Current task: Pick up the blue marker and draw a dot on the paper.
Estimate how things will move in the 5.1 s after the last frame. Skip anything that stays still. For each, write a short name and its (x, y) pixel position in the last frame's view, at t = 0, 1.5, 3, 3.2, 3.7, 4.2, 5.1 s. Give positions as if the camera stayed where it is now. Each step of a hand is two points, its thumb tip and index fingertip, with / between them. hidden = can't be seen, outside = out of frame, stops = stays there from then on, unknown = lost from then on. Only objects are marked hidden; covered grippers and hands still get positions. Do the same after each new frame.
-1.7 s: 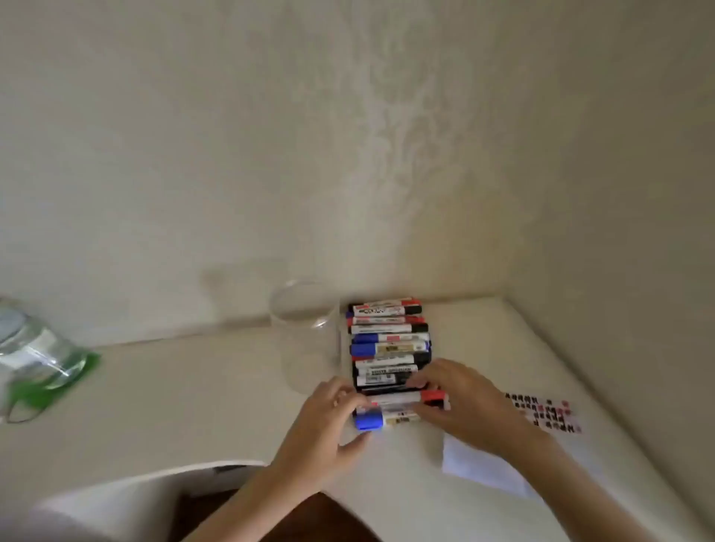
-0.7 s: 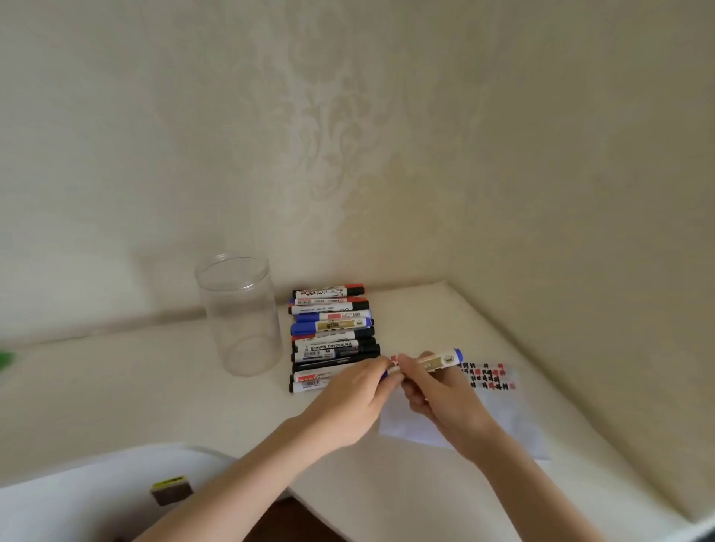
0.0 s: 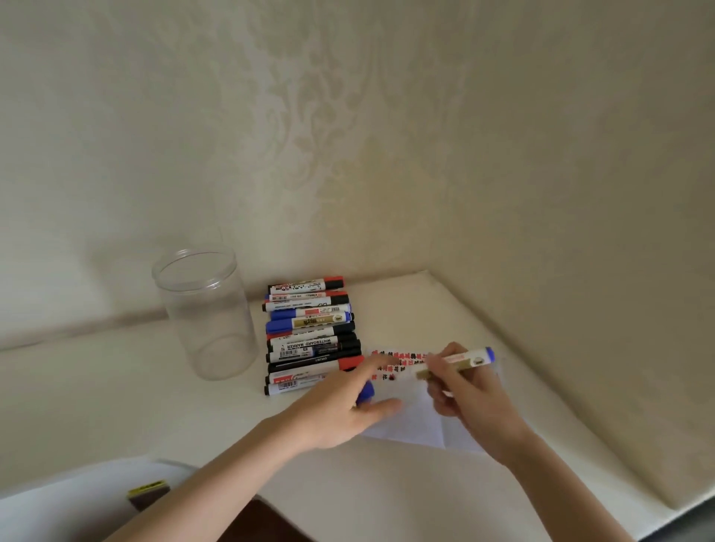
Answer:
blue marker with gold label: (452, 363) (419, 368) (419, 376) (420, 374) (436, 370) (407, 384) (358, 382)
left hand: (403, 401)/(400, 359) (392, 449)/(378, 414) (392, 450)/(378, 414) (392, 449)/(378, 412) (389, 451)/(378, 410) (340, 399)/(352, 378) (331, 403)/(328, 390)
right hand: (426, 358)/(435, 376) (389, 387)/(403, 409) (388, 395)/(398, 404) (390, 392)/(401, 404) (402, 378)/(409, 391) (381, 377)/(381, 386) (339, 385)/(339, 386)

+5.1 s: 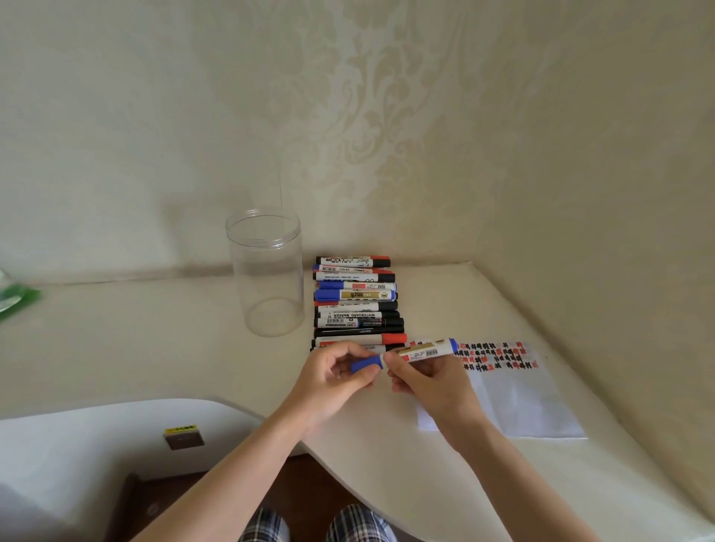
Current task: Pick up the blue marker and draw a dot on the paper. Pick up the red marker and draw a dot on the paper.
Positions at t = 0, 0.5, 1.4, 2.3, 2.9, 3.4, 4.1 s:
blue marker with gold label: (408, 354) (400, 363) (442, 301) (446, 294) stops
red marker: (360, 340) (360, 340) (365, 336) (433, 368) (457, 363) (492, 335) (466, 353)
left hand: (374, 371)/(373, 360) (368, 367)/(371, 352) (348, 343)/(349, 333) (406, 372)/(410, 356) (435, 378)/(438, 382) (428, 403)/(421, 367) (430, 405)/(414, 367)
right hand: (387, 355)/(386, 356) (410, 369)/(404, 357) (440, 301)/(442, 294) (423, 362)/(422, 365) (436, 358)/(443, 373) (450, 342)/(451, 347) (430, 368)/(436, 370)

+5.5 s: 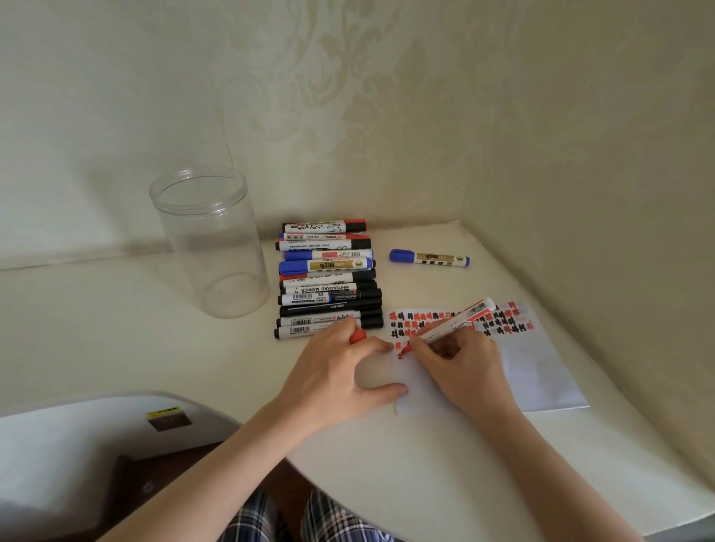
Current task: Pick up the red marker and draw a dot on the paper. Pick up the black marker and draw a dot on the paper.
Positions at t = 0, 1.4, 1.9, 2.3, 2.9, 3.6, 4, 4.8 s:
red marker: (449, 326) (397, 320) (382, 313) (310, 306) (158, 140) (242, 257) stops
black whiteboard marker: (324, 320) (324, 320) (324, 320) (324, 320) (324, 320) (324, 320) (326, 315) (438, 327)
left hand: (409, 387)/(393, 344) (351, 336)/(356, 319) (339, 330)/(344, 315) (273, 301)/(265, 270) (98, 93)/(33, 32) (283, 257)/(285, 246) (287, 309)/(287, 289) (413, 335)/(417, 342)
right hand: (412, 340)/(421, 348) (374, 320)/(368, 333) (354, 315)/(346, 320) (336, 335)/(337, 329) (216, 249)/(220, 233) (338, 324)/(332, 307) (331, 312)/(333, 301) (422, 318)/(413, 341)

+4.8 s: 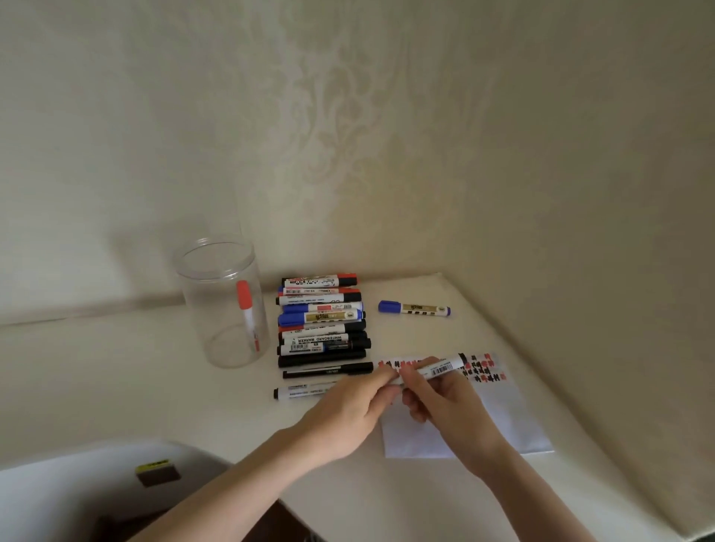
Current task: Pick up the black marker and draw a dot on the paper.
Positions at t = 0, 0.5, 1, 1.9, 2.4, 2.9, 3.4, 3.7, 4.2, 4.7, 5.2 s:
black whiteboard marker: (422, 373) (469, 360) (449, 373) (443, 371) (440, 373) (442, 373) (459, 366) (458, 359) (391, 370) (376, 372) (320, 375)
left hand: (397, 382)/(402, 388) (390, 412)/(380, 377) (406, 441)/(388, 393) (402, 429)/(388, 390) (403, 430)/(388, 390) (402, 431)/(388, 388) (387, 406)/(373, 371) (349, 395)/(357, 368) (334, 389)/(337, 376) (321, 391)/(324, 375) (276, 380)/(275, 355)
right hand: (404, 367)/(398, 387) (451, 354)/(437, 350) (411, 376)/(414, 389) (405, 387)/(413, 400) (404, 391)/(412, 403) (406, 391)/(412, 404) (419, 371)/(419, 380) (420, 357)/(411, 364) (361, 371)/(358, 386) (336, 376)/(331, 384) (341, 376)/(341, 385)

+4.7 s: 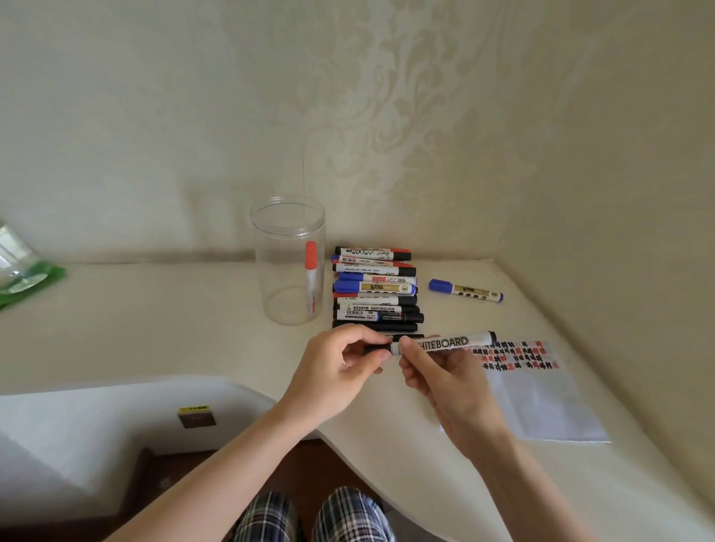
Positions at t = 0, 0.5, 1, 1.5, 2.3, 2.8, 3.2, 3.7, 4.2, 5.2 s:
black whiteboard marker: (433, 344) (379, 340) (295, 229) (289, 242) (286, 272) stops
black whiteboard marker: (366, 346) (366, 346) (366, 346) (372, 346) (494, 355) (501, 359) (523, 351) (512, 356) (505, 356) (504, 357)
left hand: (383, 354)/(387, 340) (343, 338)/(342, 315) (281, 198)/(253, 164) (290, 209)/(283, 188) (437, 353)/(432, 339) (468, 370)/(475, 371) (454, 397)/(441, 359) (460, 402)/(442, 364) stops
right hand: (402, 341)/(394, 349) (410, 341)/(404, 351) (333, 288)/(337, 288) (386, 345)/(387, 329) (474, 360)/(473, 357) (481, 354)/(467, 370) (502, 347)/(491, 348) (475, 357)/(475, 365) (467, 366)/(473, 378) (465, 365)/(470, 375)

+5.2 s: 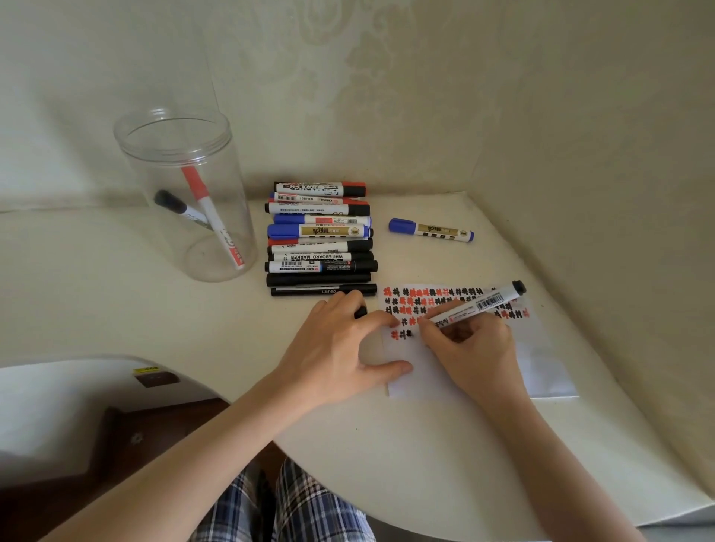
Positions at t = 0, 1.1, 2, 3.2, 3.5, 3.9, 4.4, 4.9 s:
black whiteboard marker: (469, 308) (443, 312) (398, 310) (140, 76) (183, 134) (205, 223) stops
black marker with dark label: (322, 266) (322, 266) (322, 266) (322, 266) (322, 266) (322, 266) (313, 267) (411, 275)
left hand: (413, 365)/(396, 320) (327, 324)/(338, 309) (329, 325)/(325, 309) outside (145, 88)/(129, 34) (255, 215)/(265, 199) (283, 303)/(293, 268) (343, 292)/(340, 269)
right hand: (423, 320)/(429, 332) (391, 310)/(390, 320) (345, 308)/(340, 323) (279, 268)/(282, 261) (322, 284)/(316, 281) (335, 285)/(332, 267) (326, 285)/(326, 260) (401, 270)/(401, 273)

